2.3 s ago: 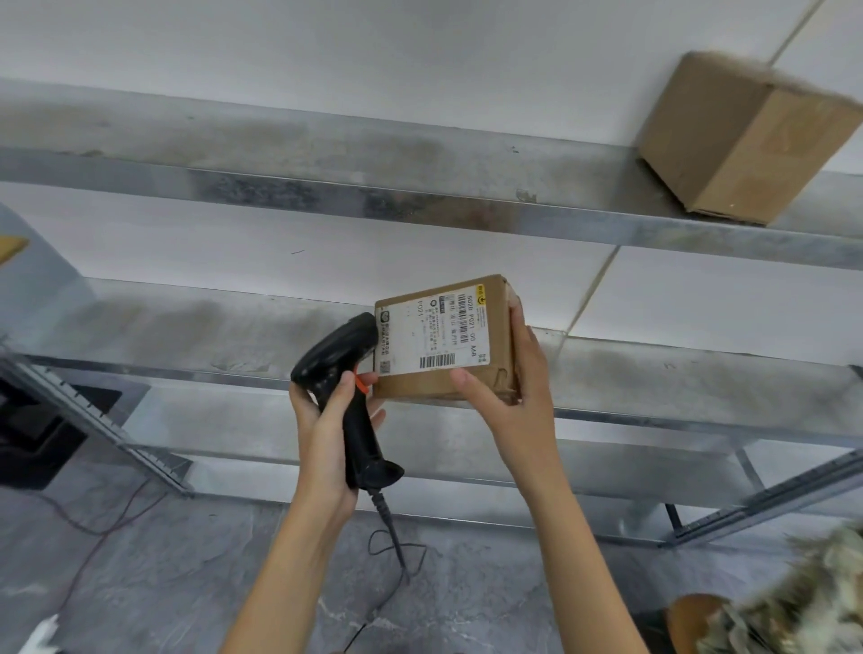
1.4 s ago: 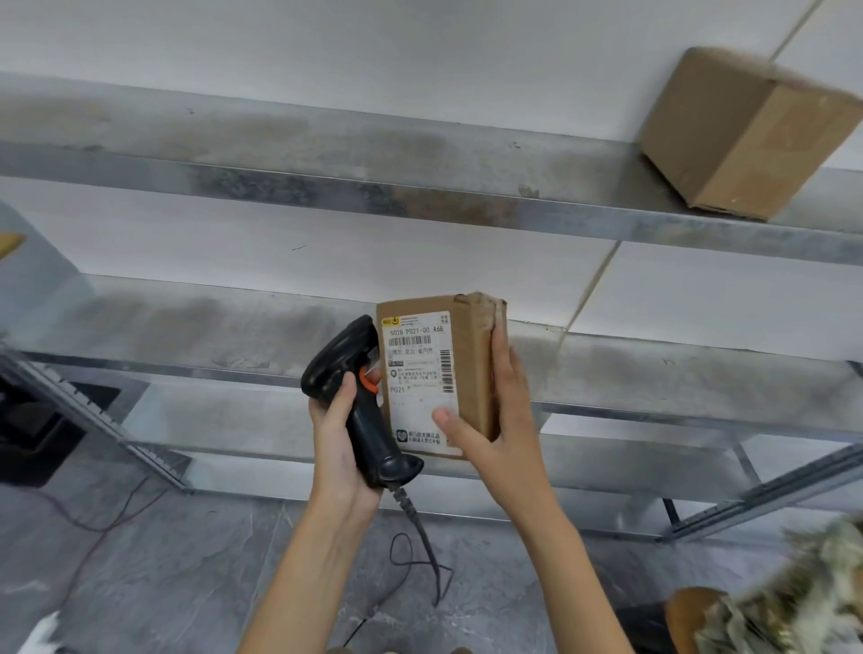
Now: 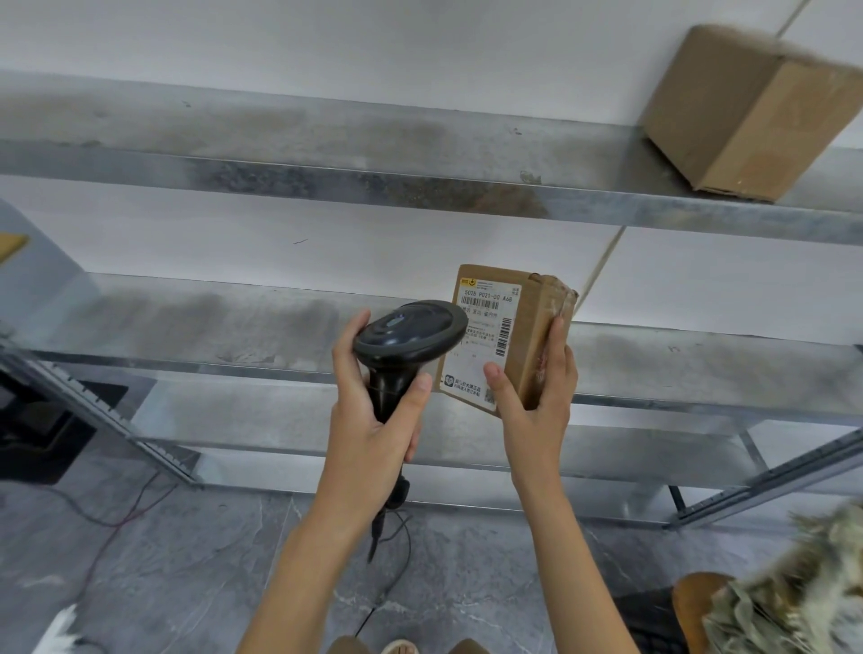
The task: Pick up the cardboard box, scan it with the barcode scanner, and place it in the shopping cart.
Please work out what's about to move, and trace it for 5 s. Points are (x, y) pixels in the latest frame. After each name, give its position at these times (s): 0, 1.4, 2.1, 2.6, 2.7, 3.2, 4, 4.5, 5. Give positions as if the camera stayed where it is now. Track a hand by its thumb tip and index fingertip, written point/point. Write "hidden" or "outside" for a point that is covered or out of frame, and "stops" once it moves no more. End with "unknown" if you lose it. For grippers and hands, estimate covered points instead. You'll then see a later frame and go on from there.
black barcode scanner: (398, 364) outside (791, 599) (810, 595) (828, 599) (840, 610) (766, 553) (607, 391) (580, 187)
small cardboard box with red-printed tape: (504, 340) outside outside outside outside outside outside stops
left hand: (428, 379)/(374, 307) outside (822, 604)/(781, 586) (841, 608)/(777, 548) (852, 611)/(796, 542) outside/(816, 548) (805, 563)/(740, 494) (628, 392)/(596, 336) (613, 187)/(564, 98)
right hand: (490, 363)/(563, 313) outside outside outside outside outside outside (671, 449)/(703, 393) (675, 183)/(755, 95)

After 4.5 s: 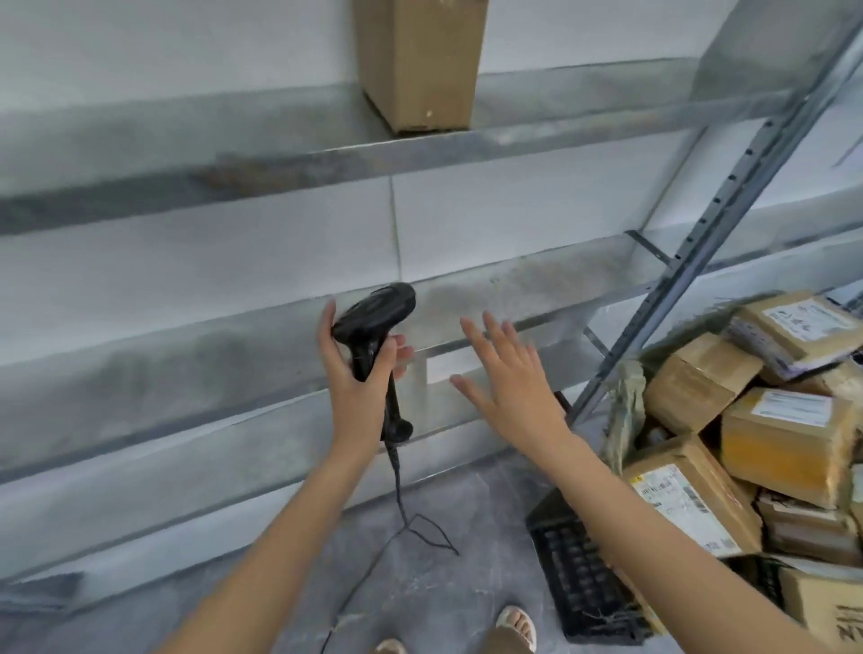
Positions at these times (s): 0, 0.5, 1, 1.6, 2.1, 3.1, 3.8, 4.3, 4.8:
black barcode scanner: (371, 344) (203, 154) (236, 89) (238, 145) (213, 134) (170, 164) (177, 123) (221, 234) (255, 395)
plain cardboard box with white label: (418, 61) (418, 61) (404, 54) (346, 84) (323, 101) (281, 119) (336, 75) (374, 200) (406, 360)
left hand: (393, 337)/(339, 296) (238, 146)/(123, 59) (272, 70)/outside (241, 111)/(172, 96) (212, 103)/(140, 81) (159, 129)/(125, 118) (175, 92)/(133, 58) (238, 222)/(187, 169) (287, 395)/(229, 339)
right hand: (453, 372)/(466, 314) (336, 129)/(361, 29) (370, 34)/outside (337, 153)/(361, 87) (322, 182)/(393, 104) (247, 188)/(324, 76) (258, 167)/(345, 52) (360, 265)/(403, 168) (395, 413)/(440, 341)

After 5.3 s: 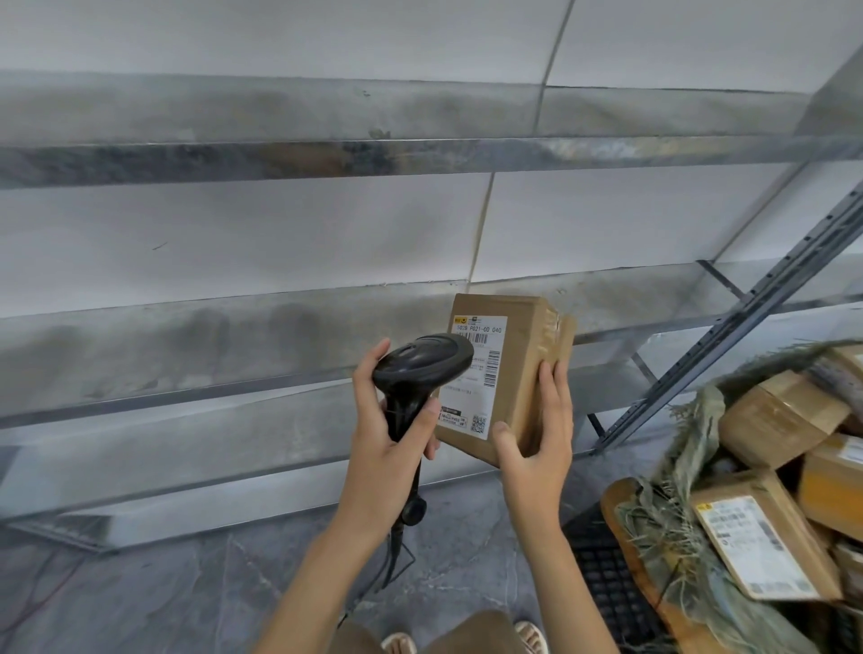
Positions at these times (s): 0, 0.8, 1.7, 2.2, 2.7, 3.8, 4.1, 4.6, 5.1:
black barcode scanner: (409, 396) (413, 395) (399, 363) (399, 373) (401, 380) outside outside outside outside
plain cardboard box with white label: (504, 375) (512, 378) (491, 357) (497, 375) (498, 385) outside outside outside outside
left hand: (432, 401)/(395, 340) (436, 399)/(398, 341) (416, 390)/(403, 313) (399, 406)/(409, 321) (400, 416)/(405, 330) outside outside outside outside
right hand: (499, 424)/(544, 359) (508, 425)/(552, 363) (523, 385)/(526, 319) (528, 374)/(504, 313) (529, 388)/(505, 322) outside outside outside outside

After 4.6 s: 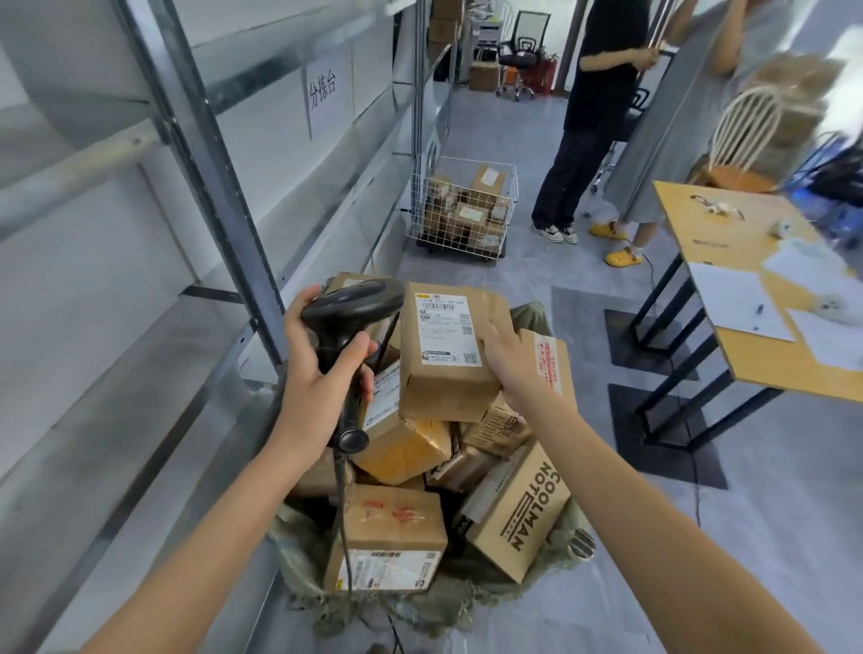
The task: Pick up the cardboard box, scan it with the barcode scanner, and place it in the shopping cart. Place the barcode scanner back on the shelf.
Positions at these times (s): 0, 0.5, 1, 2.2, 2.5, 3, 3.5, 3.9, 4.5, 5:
black barcode scanner: (347, 337) (374, 313) (400, 286) outside hidden hidden hidden hidden hidden hidden
left hand: (367, 334)/(330, 284) (393, 310)/(365, 262) (415, 283)/(384, 237) outside unknown
right hand: (483, 320)/(491, 316) (500, 345)/(499, 336) (472, 330)/(488, 302) outside outside unknown

